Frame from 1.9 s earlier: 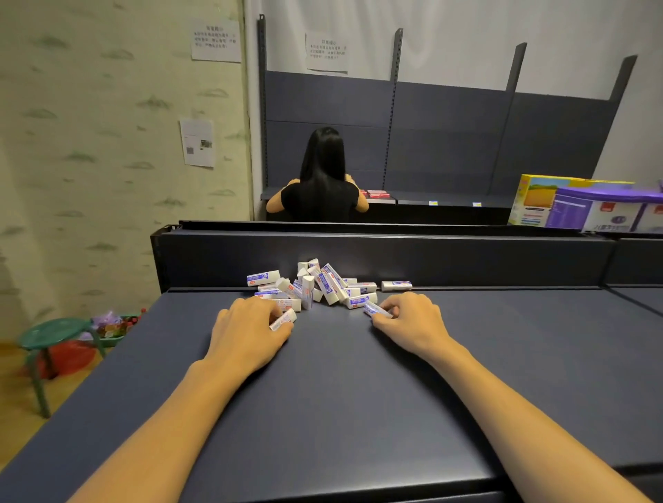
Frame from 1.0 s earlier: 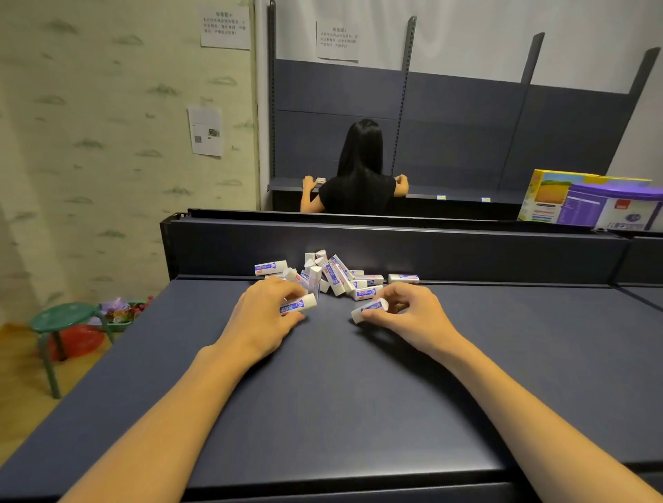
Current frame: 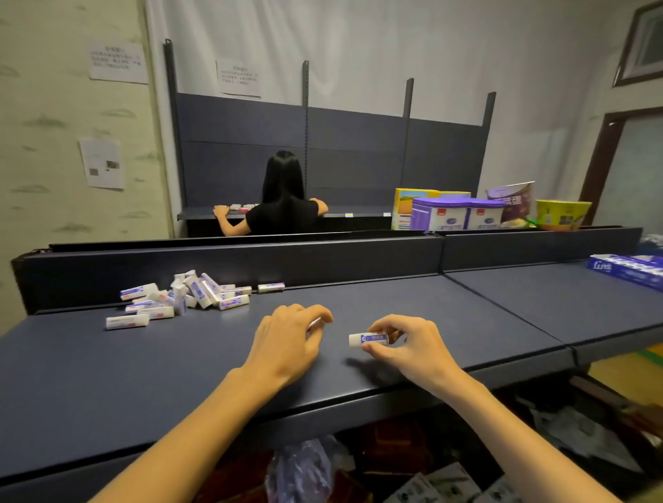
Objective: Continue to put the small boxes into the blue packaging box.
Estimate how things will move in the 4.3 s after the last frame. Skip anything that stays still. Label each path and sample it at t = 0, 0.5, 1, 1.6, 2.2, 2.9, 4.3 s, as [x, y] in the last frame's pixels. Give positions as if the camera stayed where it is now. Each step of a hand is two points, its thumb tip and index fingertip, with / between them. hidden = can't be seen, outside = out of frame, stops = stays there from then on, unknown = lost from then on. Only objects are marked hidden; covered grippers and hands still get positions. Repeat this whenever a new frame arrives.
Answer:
small white and blue box: [314, 324] [447, 316] [515, 309] [573, 286] [654, 282] [659, 262] [657, 258]
small white and blue box: [369, 339] [507, 342] [572, 318] [622, 286] outside outside outside
left hand: [322, 320]/[332, 315] [442, 317]/[454, 300] [521, 308]/[515, 297] [580, 285]/[573, 277] outside/[652, 273] outside/[658, 255] outside/[654, 252]
right hand: [362, 345]/[367, 334] [502, 348]/[501, 338] [567, 323]/[568, 316] [618, 289]/[619, 284] outside outside [662, 262]/[656, 256]

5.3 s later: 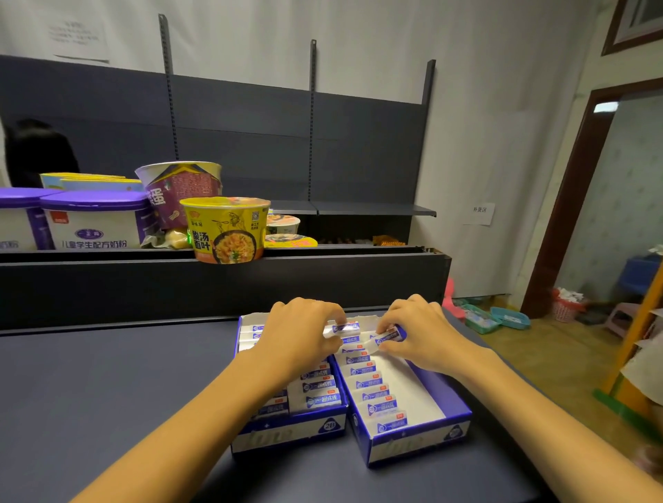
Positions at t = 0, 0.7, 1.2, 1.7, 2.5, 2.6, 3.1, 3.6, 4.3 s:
small white and blue box: [342, 329] [343, 328] [340, 328] [347, 332] [393, 342] [395, 343] [398, 349] [397, 352] [397, 354]
left hand: [348, 331]/[348, 314] [349, 331]/[348, 310] [350, 329]/[346, 311] [360, 333]/[350, 317] [403, 349]/[392, 332] [405, 346]/[395, 329] [410, 353]/[397, 333] stops
right hand: [370, 339]/[370, 324] [369, 339]/[366, 324] [367, 342]/[367, 329] [382, 327]/[383, 320] [403, 325]/[396, 317] [403, 320]/[396, 319] [407, 309]/[399, 328] [406, 307]/[398, 324] [402, 308]/[401, 321]

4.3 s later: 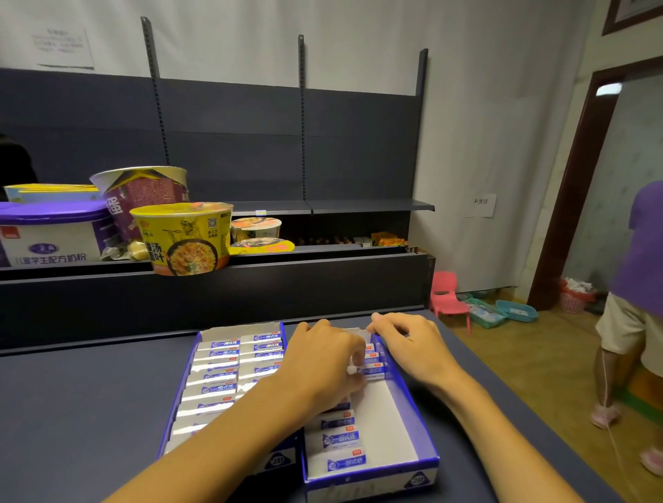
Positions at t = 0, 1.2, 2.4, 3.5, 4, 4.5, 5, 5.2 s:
left hand: [379, 367]/[368, 343] [145, 378]/[137, 355] unknown
right hand: [372, 317]/[372, 332] [218, 333]/[222, 304] unknown

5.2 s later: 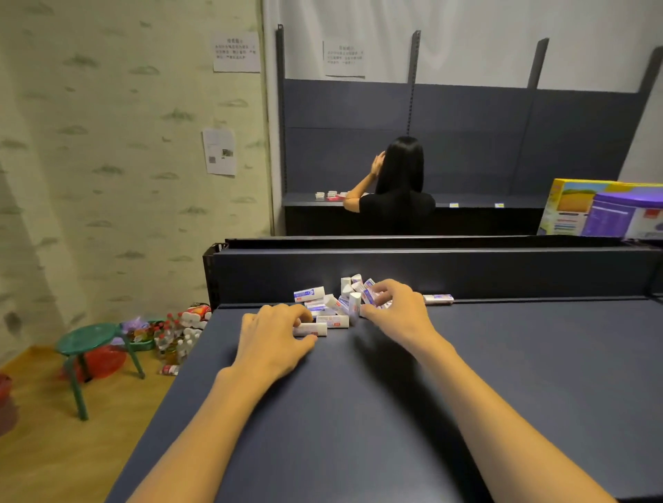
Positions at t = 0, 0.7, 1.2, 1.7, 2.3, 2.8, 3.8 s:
small white and blue box: [310, 330] [311, 331] [317, 332] [307, 324] [312, 327] [408, 347] outside
small white and blue box: [354, 308] [354, 308] [354, 313] [354, 315] [383, 327] [483, 356] outside
left hand: [315, 327]/[314, 311] [316, 324]/[314, 315] [328, 333]/[319, 324] [321, 331]/[316, 317] [327, 333]/[333, 323] [396, 355]/[440, 335] outside
right hand: [361, 306]/[367, 292] [351, 309]/[355, 310] [347, 316]/[351, 311] [348, 316]/[350, 305] [375, 327]/[374, 317] [474, 357]/[473, 343] outside

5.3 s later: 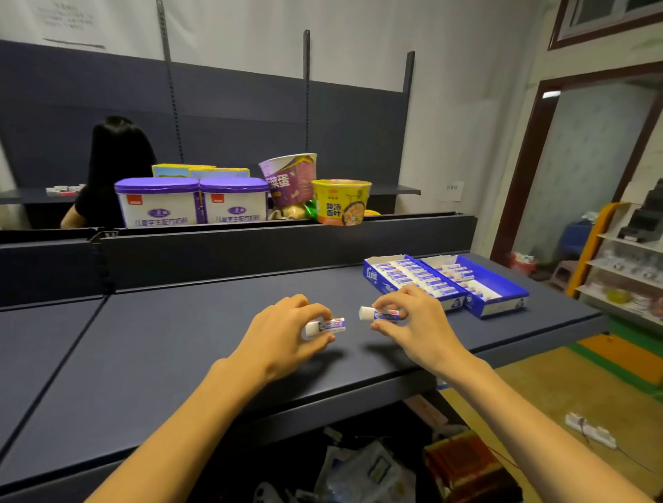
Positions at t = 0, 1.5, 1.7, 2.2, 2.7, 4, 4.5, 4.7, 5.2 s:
small white and blue box: [325, 327] [446, 264] [457, 266] [453, 268] [452, 269] [460, 267] [467, 268] [478, 264] [478, 279]
small white and blue box: [380, 314] [495, 250] [507, 256] [512, 261] [509, 264] [516, 268] [522, 266] stops
left hand: [335, 332]/[334, 316] [456, 264]/[447, 253] [468, 267]/[456, 257] [463, 270]/[453, 261] [462, 270]/[449, 259] [472, 267]/[457, 257] [477, 269]/[466, 260] [488, 267]/[476, 260] [488, 278]/[477, 269]
right hand: [370, 324]/[371, 303] [462, 265]/[456, 255] [469, 269]/[463, 260] [474, 272]/[464, 265] [467, 276]/[457, 268] [468, 266]/[459, 255] [479, 253]/[476, 254] stops

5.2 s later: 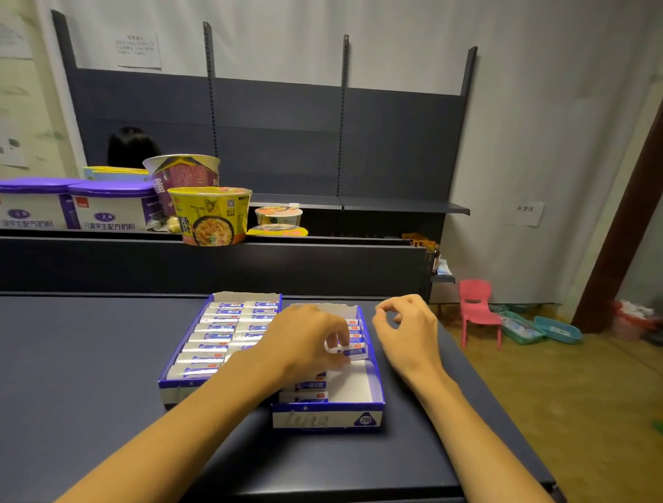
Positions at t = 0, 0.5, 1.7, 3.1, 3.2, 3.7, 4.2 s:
small white and blue box: [343, 352] [351, 363] hidden hidden hidden hidden hidden
left hand: [356, 354]/[353, 334] [360, 353]/[355, 333] outside outside outside outside outside
right hand: [379, 309]/[378, 309] [379, 311]/[378, 310] outside/[2, 341] outside outside outside outside

